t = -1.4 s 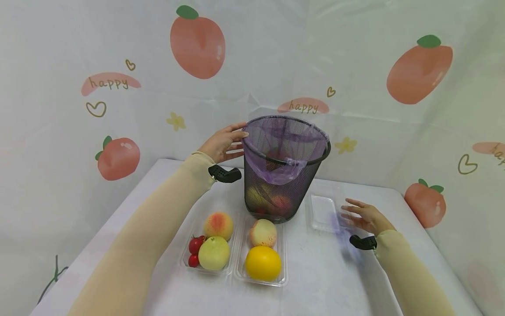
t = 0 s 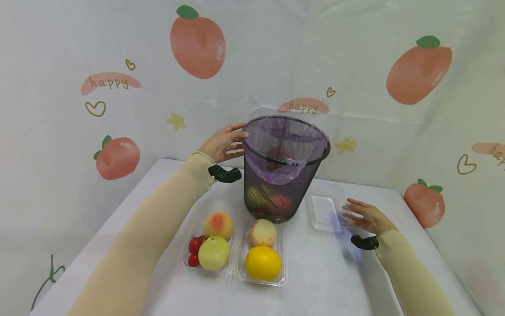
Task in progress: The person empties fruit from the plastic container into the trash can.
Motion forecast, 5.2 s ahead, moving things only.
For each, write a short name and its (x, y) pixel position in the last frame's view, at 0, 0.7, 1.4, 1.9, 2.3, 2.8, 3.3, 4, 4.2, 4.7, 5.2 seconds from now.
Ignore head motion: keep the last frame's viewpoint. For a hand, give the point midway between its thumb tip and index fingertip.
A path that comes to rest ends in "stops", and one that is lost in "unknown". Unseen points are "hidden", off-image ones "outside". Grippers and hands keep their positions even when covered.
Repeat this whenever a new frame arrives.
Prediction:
right hand: (347, 204) (356, 203) (360, 196) (350, 195) (333, 203) (311, 221) (292, 235) (284, 237) (283, 237) stops

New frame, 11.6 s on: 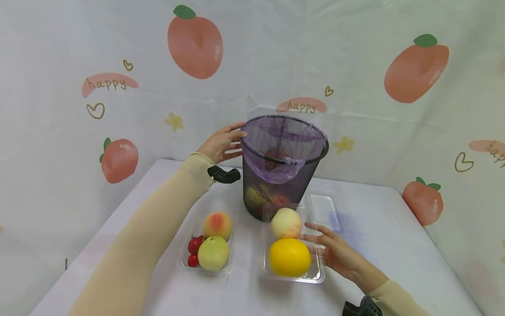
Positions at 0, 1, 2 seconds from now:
clear plastic container: (291, 245) (314, 238) (337, 229)
yellow lemon: (290, 257) (313, 252) (338, 242)
pale speckled peach: (286, 225) (304, 219) (326, 209)
right hand: (305, 232) (326, 224) (350, 216)

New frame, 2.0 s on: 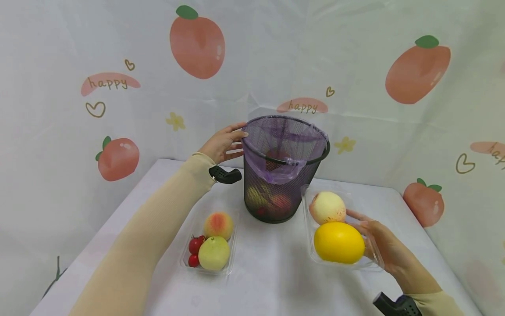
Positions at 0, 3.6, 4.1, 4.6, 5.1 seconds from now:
clear plastic container: (339, 229) hidden hidden (359, 141) (349, 134)
yellow lemon: (339, 243) hidden hidden (355, 146) (346, 140)
pale speckled peach: (327, 210) hidden hidden (346, 124) (339, 117)

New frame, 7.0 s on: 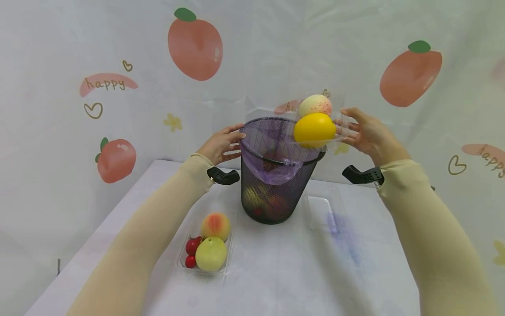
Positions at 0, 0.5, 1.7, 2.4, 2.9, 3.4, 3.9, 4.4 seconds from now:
clear plastic container: (319, 122) (315, 121) (310, 121) (308, 120) (307, 120) (305, 119) (304, 118) hidden
yellow lemon: (315, 130) (312, 129) (306, 132) (304, 133) (304, 134) (302, 135) (302, 135) hidden
pale speckled peach: (315, 109) (313, 107) (308, 109) (305, 109) (303, 110) (300, 109) (300, 109) hidden
right hand: (341, 107) (336, 104) (328, 101) (325, 100) (322, 100) (319, 100) (318, 99) unknown

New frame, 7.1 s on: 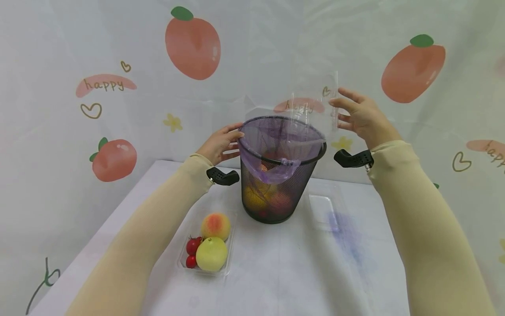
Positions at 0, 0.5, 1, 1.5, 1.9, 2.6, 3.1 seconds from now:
clear plastic container: (314, 111) (314, 111) (316, 112) (324, 112) (332, 114) (347, 123) (359, 132)
right hand: (330, 92) (331, 95) (334, 98) (343, 98) (352, 101) (367, 112) (378, 124)

